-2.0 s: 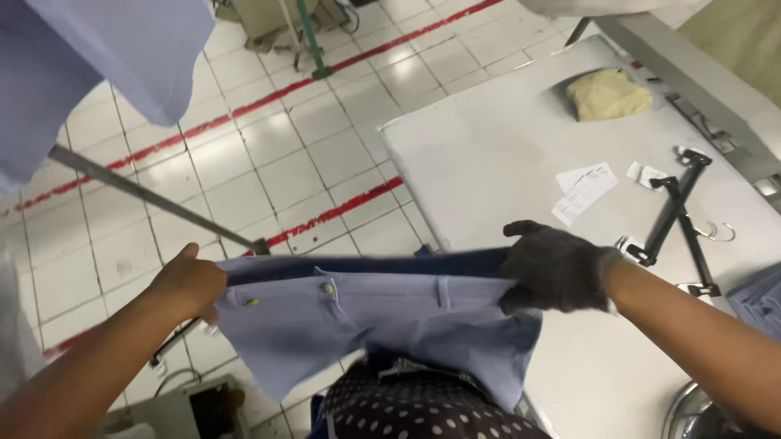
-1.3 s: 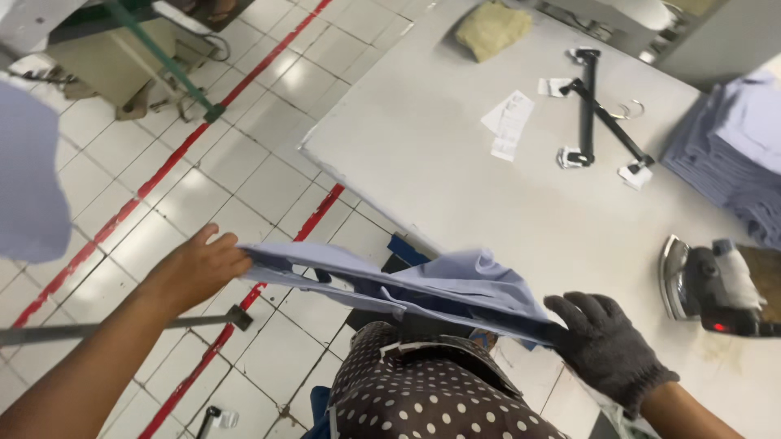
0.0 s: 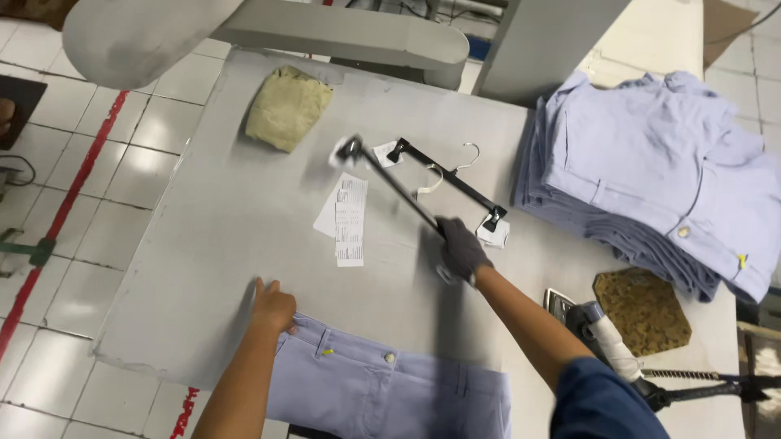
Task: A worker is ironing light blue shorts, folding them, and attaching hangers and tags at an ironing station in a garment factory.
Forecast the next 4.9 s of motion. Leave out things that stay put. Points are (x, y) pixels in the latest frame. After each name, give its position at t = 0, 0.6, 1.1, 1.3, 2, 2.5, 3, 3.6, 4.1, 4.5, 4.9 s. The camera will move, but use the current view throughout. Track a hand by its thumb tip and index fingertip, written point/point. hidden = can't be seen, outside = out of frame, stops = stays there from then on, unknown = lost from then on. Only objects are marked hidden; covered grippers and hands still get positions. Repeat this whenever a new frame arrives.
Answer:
light blue shorts: (384, 393) (350, 390) (350, 390) (350, 390) (350, 390) (371, 392) (369, 393) (408, 395) (429, 410) (440, 416) (427, 409)
black clip hanger: (409, 201) (408, 300) (415, 310) (415, 307) (422, 302) (400, 312) (400, 317) (401, 326) (400, 332) (399, 336) (399, 344)
small folded white paper tag: (340, 155) (315, 291) (284, 295) (278, 309) (300, 313) (305, 333) (304, 337) (311, 337) stops
left hand: (296, 338)/(289, 324) (318, 307)/(319, 290) (294, 299)/(292, 298) (292, 307)/(294, 312) (304, 341)/(307, 333) (312, 340)/(310, 332) (303, 341)/(299, 336) (470, 353)/(472, 326) (477, 347)/(479, 341) (473, 350)/(476, 345) (475, 368)/(478, 363)
right hand: (448, 254)/(439, 228) (333, 306)/(343, 275) (345, 277)/(348, 273) (328, 290)/(343, 269) (325, 295)/(322, 297) (320, 294)/(319, 288) (318, 307)/(314, 307) (465, 379)/(496, 355) (487, 406)/(491, 404) stops

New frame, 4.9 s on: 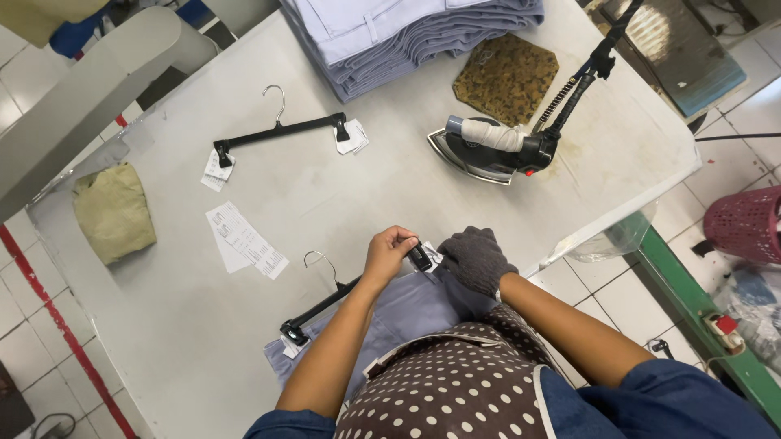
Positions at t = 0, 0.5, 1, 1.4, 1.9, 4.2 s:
light blue shorts: (393, 315) (399, 322) (387, 328) outside hidden hidden
black clip hanger: (344, 290) (343, 293) (348, 299) outside hidden hidden
black steam iron: (488, 149) (488, 149) (488, 149) (463, 180) (281, 320) outside
small folded white paper tag: (290, 346) (290, 346) (287, 344) outside outside outside
left hand: (418, 247)/(419, 242) (424, 249)/(423, 244) (382, 310)/(340, 290) outside unknown
right hand: (441, 270)/(443, 263) (446, 274)/(446, 266) (446, 280)/(450, 270) (438, 206)/(454, 190) (305, 375)/(307, 358) outside

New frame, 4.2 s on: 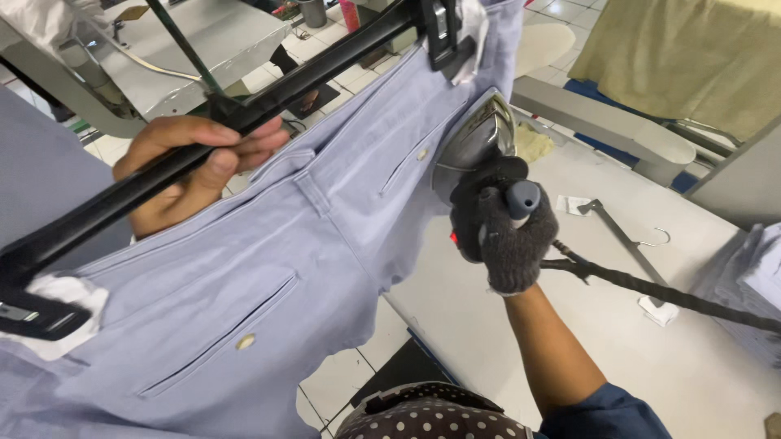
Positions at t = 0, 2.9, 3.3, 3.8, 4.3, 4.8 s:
light blue shorts: (764, 262) (764, 262) (764, 262) outside (544, 266) (547, 264)
black steam iron: (486, 177) (590, 431) outside outside stops
right hand: (492, 204)/(503, 215) (574, 394)/(596, 404) outside outside (552, 426)/(544, 422) (594, 375)/(601, 374)

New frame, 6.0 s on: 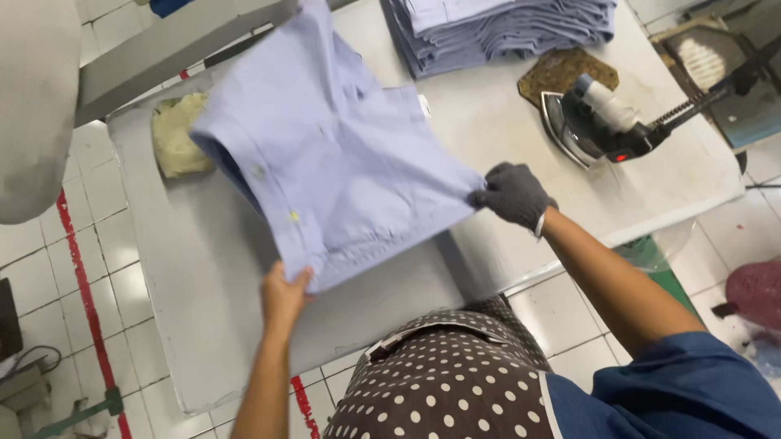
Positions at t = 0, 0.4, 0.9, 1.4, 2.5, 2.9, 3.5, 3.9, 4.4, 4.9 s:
light blue shorts: (336, 159) (359, 201) (354, 197) (365, 197) (356, 193) (360, 187) (356, 189) (356, 197) stops
black steam iron: (592, 122) (592, 122) (592, 122) (592, 122) (592, 122) (592, 122) (592, 122) (592, 122) (588, 119) (430, 243)
left hand: (311, 275)/(299, 277) (355, 318)/(342, 314) (408, 162)/(412, 145) (416, 156)/(420, 134) (412, 139)/(405, 126) (429, 162)/(437, 149) (447, 273)/(448, 253) (452, 247)/(436, 222) (505, 276)/(493, 247) (548, 269)/(529, 239)
right hand: (472, 204)/(482, 206) (476, 249)/(493, 252) (477, 243)/(491, 253) (466, 234)/(486, 233) (450, 178)/(458, 166) (480, 230)/(486, 221) (457, 250)/(447, 231) (490, 248)/(485, 220) (562, 101)/(576, 92) (410, 278)/(415, 263)

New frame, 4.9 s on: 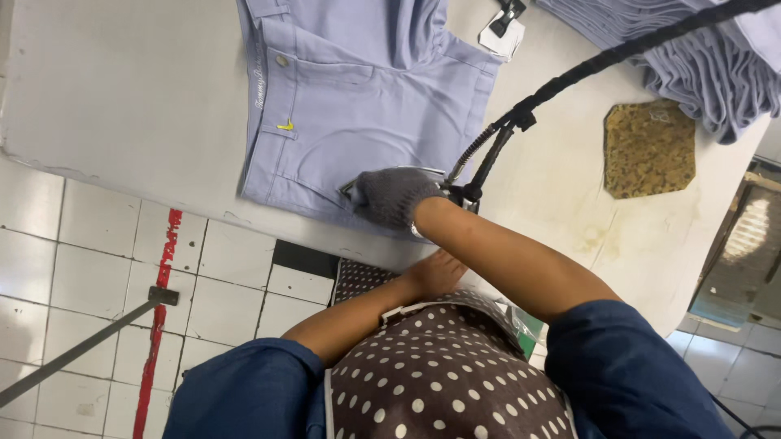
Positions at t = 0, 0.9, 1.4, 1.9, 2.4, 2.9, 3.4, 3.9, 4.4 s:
light blue shorts: (366, 79) (374, 88) (362, 83) (352, 80) (352, 75) (363, 84) (364, 84) (365, 83) (292, 206)
black steam iron: (403, 198) (415, 208) (526, 225) (493, 128) (501, 118) (538, 202) (382, 154) (579, 210) (600, 223)
left hand: (475, 296)/(484, 262) (269, 156)/(262, 175) (433, 165)/(446, 141) (446, 63)/(445, 40) (426, 27)/(420, 24) (283, 143)/(262, 145) (274, 139)/(267, 144) (267, 150)/(265, 168) (135, 293)/(146, 301)
right hand: (356, 221)/(372, 208) (382, 244)/(393, 227) (502, 243)/(507, 214) (478, 102)/(500, 94) (483, 96)/(506, 88) (524, 190)/(541, 178) (345, 165)/(355, 154) (573, 169)/(586, 141) (433, 238)/(432, 242)

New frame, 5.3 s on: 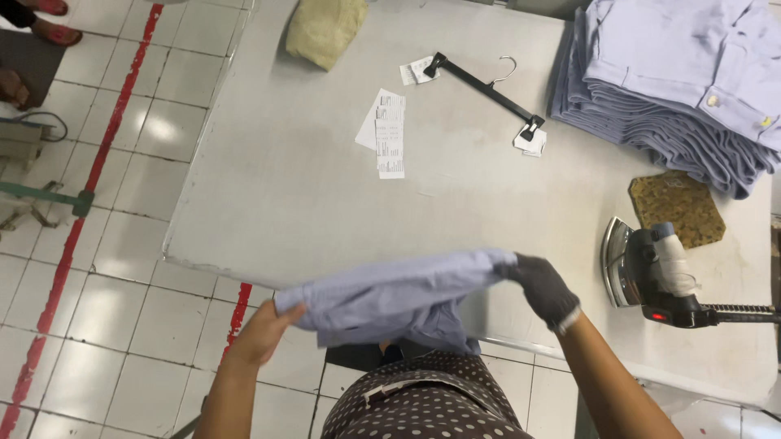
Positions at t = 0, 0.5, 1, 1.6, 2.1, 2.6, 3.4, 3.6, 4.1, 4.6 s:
light blue shorts: (390, 299) (418, 253) (421, 239) (423, 249) (417, 244) (412, 242) stops
black steam iron: (653, 271) (653, 271) (653, 271) (653, 271) (653, 271) (653, 271) (643, 268) (552, 244) (465, 268) (504, 290)
left hand: (305, 311)/(308, 299) (349, 181)/(350, 177) (398, 160)/(394, 146) (495, 196)/(501, 185) (450, 344)/(472, 323) (470, 254)/(480, 238) (462, 259)/(437, 236) (518, 315)/(507, 281) (484, 349)/(478, 336) (457, 345)/(452, 354)
right hand: (498, 286)/(500, 279) (530, 214)/(530, 208) (498, 269)/(508, 257) (514, 331)/(503, 320) (500, 317)/(498, 316) (447, 300)/(446, 276) (633, 247)/(638, 249) (541, 250)/(547, 230) (446, 292)/(445, 274) (494, 336)/(494, 321)

